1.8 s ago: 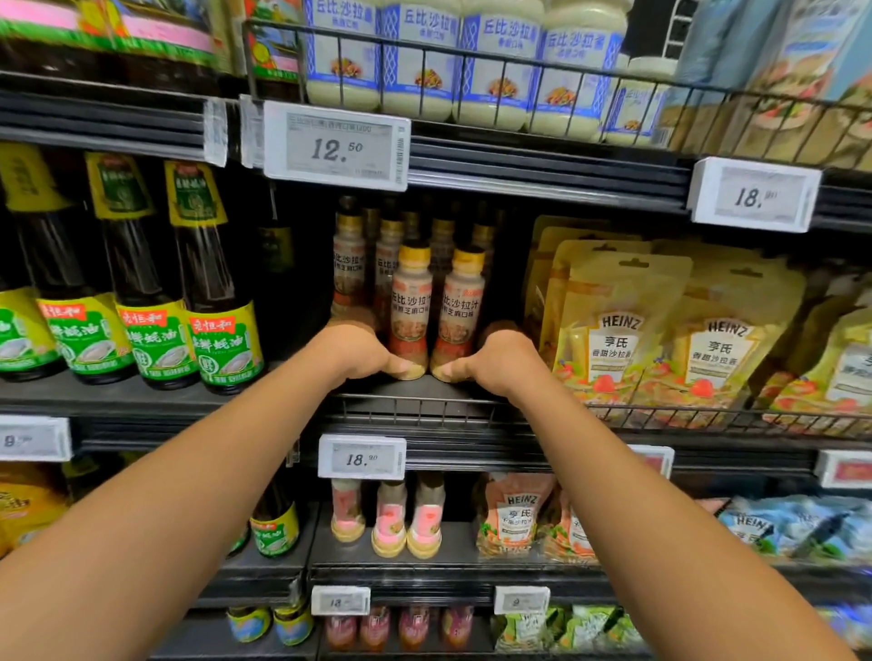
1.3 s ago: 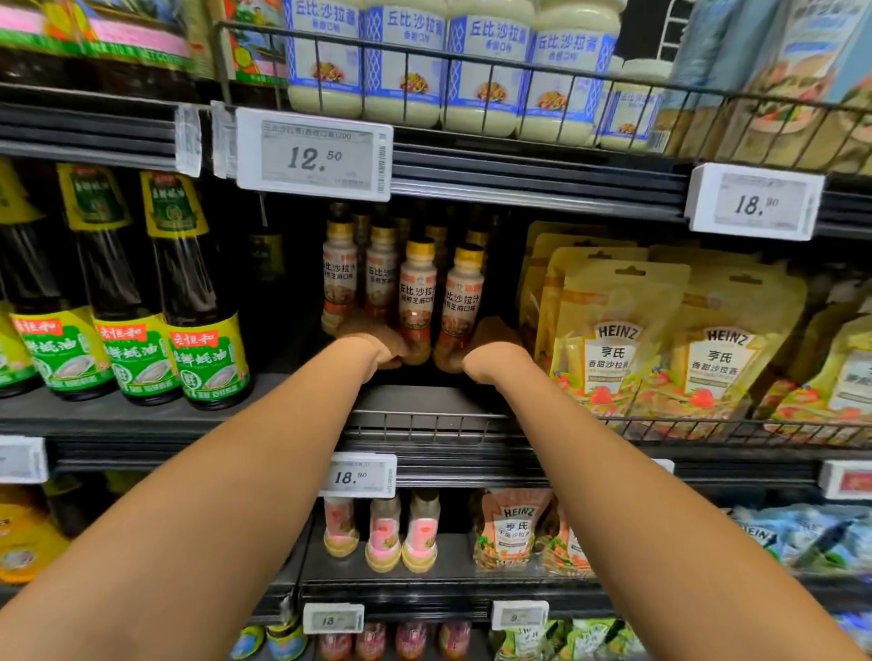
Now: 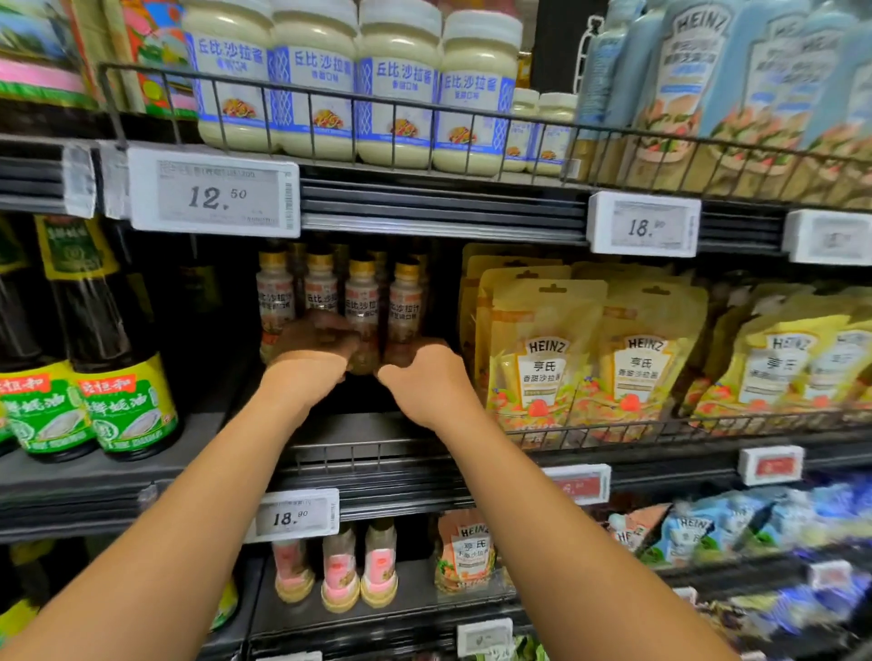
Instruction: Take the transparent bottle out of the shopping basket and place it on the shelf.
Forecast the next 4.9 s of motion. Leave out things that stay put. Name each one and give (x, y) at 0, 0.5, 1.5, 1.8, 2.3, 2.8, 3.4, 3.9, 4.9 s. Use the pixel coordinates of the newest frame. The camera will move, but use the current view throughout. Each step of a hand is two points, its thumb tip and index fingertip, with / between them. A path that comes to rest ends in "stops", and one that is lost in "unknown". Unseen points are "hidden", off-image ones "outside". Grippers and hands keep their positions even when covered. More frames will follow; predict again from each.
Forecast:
left hand: (359, 335)/(359, 336) (406, 413)/(408, 403) outside outside outside outside outside outside outside
right hand: (382, 365)/(398, 382) (439, 447)/(440, 440) outside outside outside outside outside outside outside

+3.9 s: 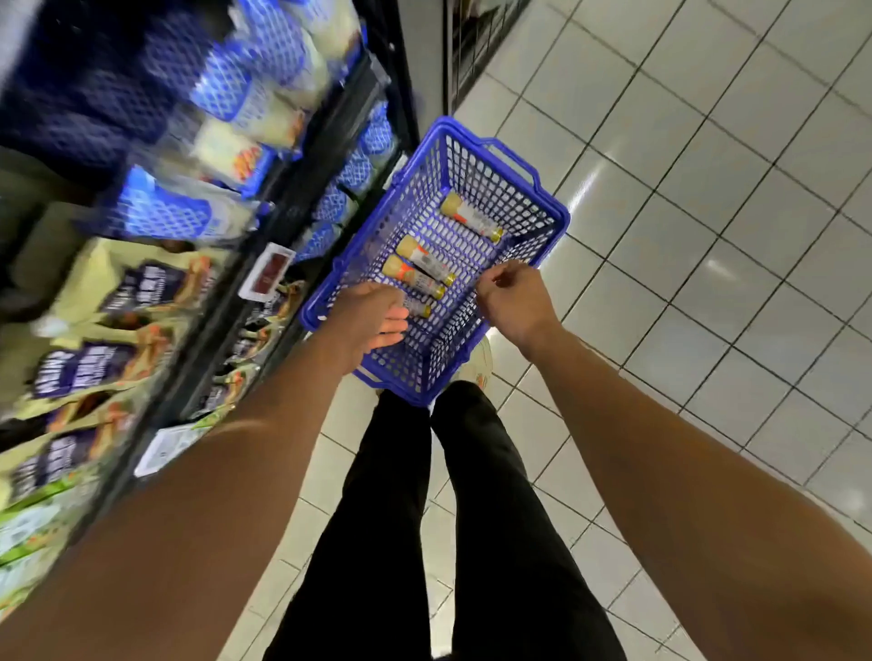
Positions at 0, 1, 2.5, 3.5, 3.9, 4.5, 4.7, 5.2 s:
clear dressing bottle with yellow cap: (414, 278) (417, 284) (404, 270) (161, 630) outside outside outside outside
clear dressing bottle with yellow cap: (426, 260) (422, 255) (440, 276) (296, 603) outside outside outside outside
left hand: (402, 291)/(403, 297) (400, 279)/(405, 267) (405, 276)/(414, 274) (209, 623)/(189, 589) outside outside outside outside
right hand: (485, 280)/(479, 289) (430, 280)/(445, 265) (440, 229)/(418, 253) (89, 540)/(212, 535) outside unknown

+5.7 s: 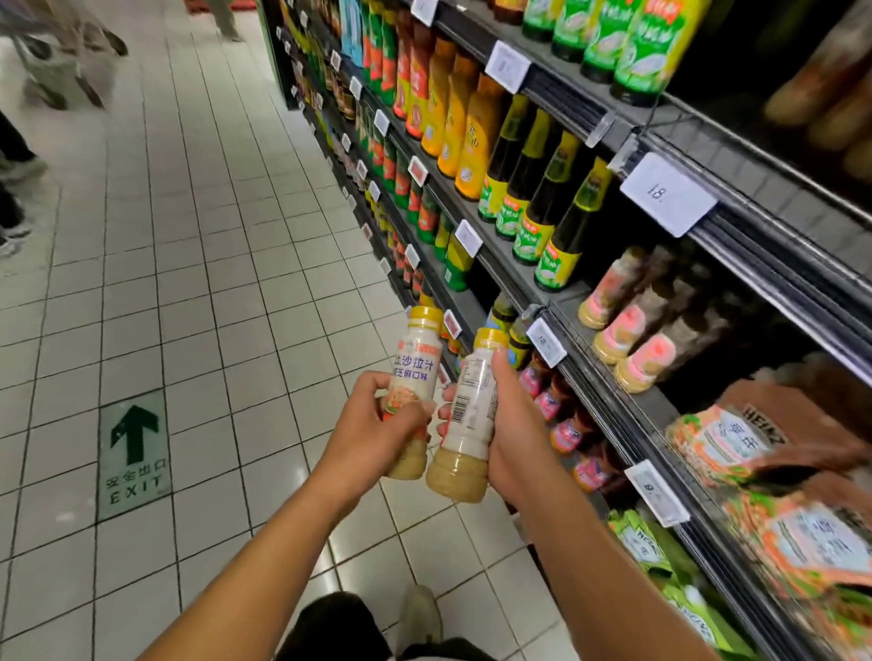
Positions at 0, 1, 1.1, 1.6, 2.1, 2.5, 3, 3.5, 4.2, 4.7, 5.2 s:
clear dressing bottle with yellow cap: (411, 390) (383, 265) (391, 261) (437, 249) (485, 209) (566, 150) (765, 42) outside (792, 69) (808, 65) (811, 59)
clear dressing bottle with yellow cap: (470, 414) (432, 287) (438, 282) (477, 264) (526, 242) (617, 193) (852, 91) outside (850, 97) (865, 110) (866, 103)
left hand: (428, 401)/(409, 387) (400, 280)/(403, 281) (405, 284)/(408, 278) (444, 275)/(453, 263) (495, 251)/(504, 223) (566, 200)/(585, 167) (765, 97)/(776, 64) (814, 54)/(849, 9) (756, 132)/(798, 63) (764, 133)/(793, 85) (769, 124)/(783, 73)
right hand: (486, 347)/(449, 374) (436, 257)/(434, 269) (433, 270)/(438, 269) (456, 269)/(469, 265) (499, 239)/(529, 229) (575, 194)/(620, 179) (787, 91)/(842, 68) (827, 32)/outside (747, 125)/(827, 116) (758, 161)/(846, 146) (764, 152)/(837, 145)

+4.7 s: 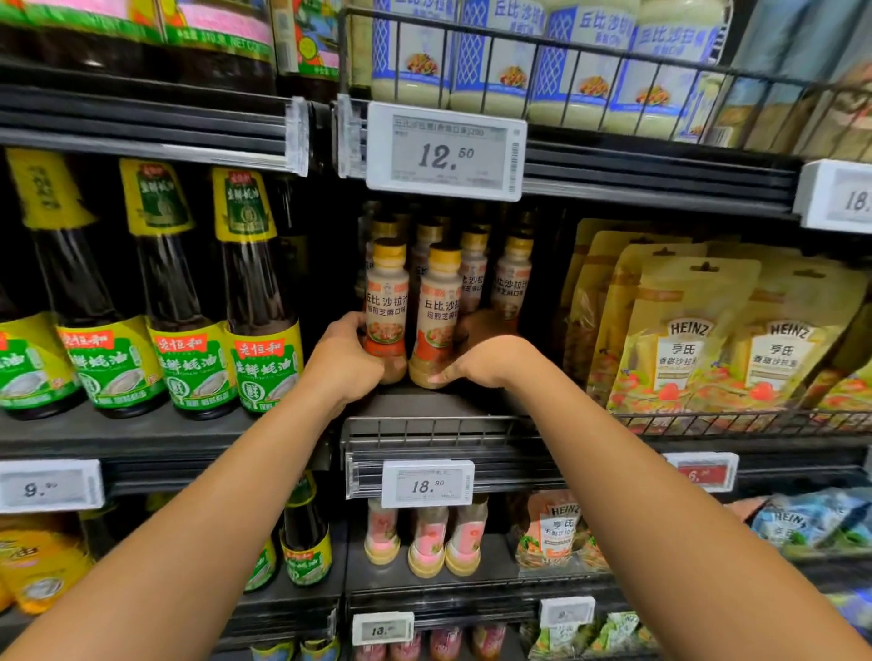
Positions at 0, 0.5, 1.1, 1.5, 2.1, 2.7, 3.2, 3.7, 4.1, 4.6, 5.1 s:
left hand: (407, 364)/(382, 319) (402, 355)/(364, 312) (412, 372)/(413, 352) (603, 479)/(608, 457) outside outside outside outside outside outside outside
right hand: (424, 383)/(442, 335) (417, 373)/(435, 336) (474, 396)/(477, 383) (638, 503)/(648, 493) outside outside outside outside outside outside outside

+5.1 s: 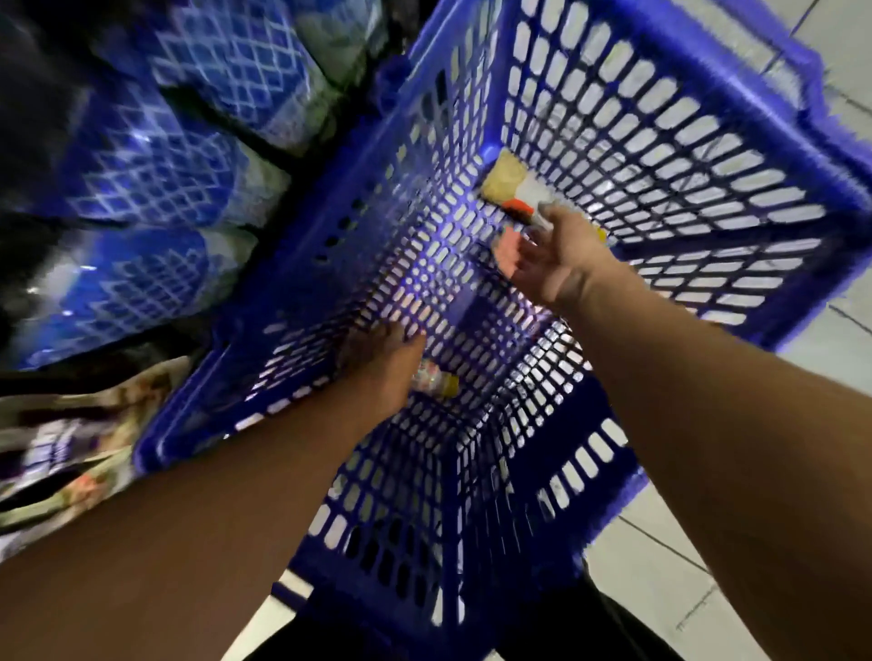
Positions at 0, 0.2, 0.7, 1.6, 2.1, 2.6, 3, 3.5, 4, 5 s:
clear dressing bottle with yellow cap: (416, 373) (413, 373) (420, 349) hidden hidden hidden hidden hidden hidden hidden
clear dressing bottle with yellow cap: (537, 200) (536, 200) (503, 244) hidden hidden hidden hidden hidden hidden hidden
left hand: (397, 384)/(413, 348) (387, 382)/(411, 343) (434, 370)/(417, 345) unknown
right hand: (527, 210)/(525, 226) (534, 184)/(515, 205) (505, 224)/(495, 240) unknown

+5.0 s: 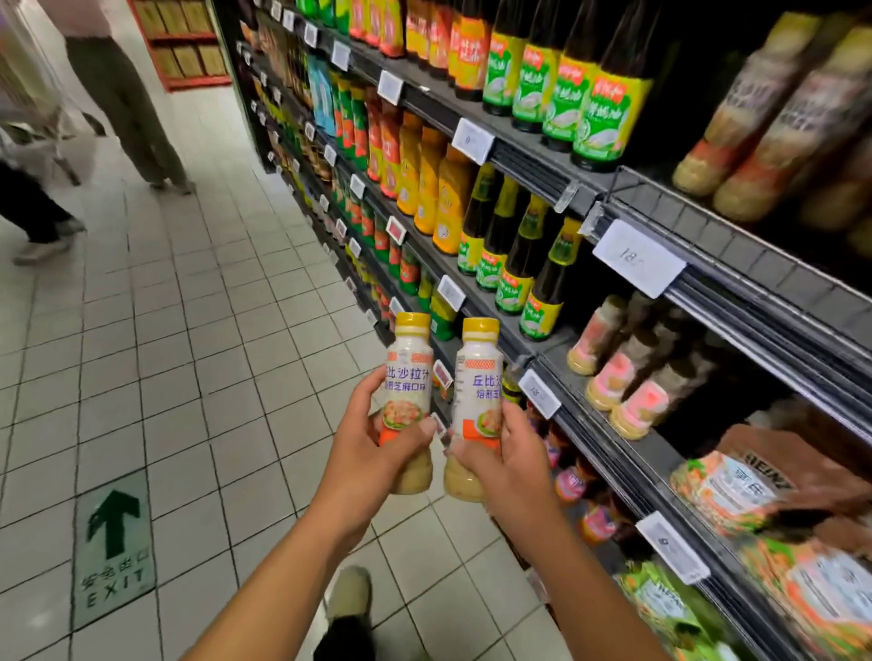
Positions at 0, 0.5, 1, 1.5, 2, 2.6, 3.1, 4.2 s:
clear dressing bottle with yellow cap: (406, 402) (445, 237) (580, 181) (776, 118) (833, 137) (823, 169) (833, 174) (865, 153)
clear dressing bottle with yellow cap: (476, 408) (497, 266) (625, 224) (861, 140) outside outside outside outside
left hand: (435, 425)/(402, 365) (458, 258)/(447, 207) (585, 204)/(597, 156) (795, 132)/(778, 155) (855, 168)/(823, 147) (814, 220)/(767, 183) (764, 242)/(743, 206) (811, 192)/(783, 191)
right hand: (453, 444)/(459, 408) (464, 287)/(482, 260) (577, 239)/(615, 219) (806, 155)/(838, 146) (837, 190)/(870, 203) (808, 220)/outside (813, 254)/outside (869, 218)/outside

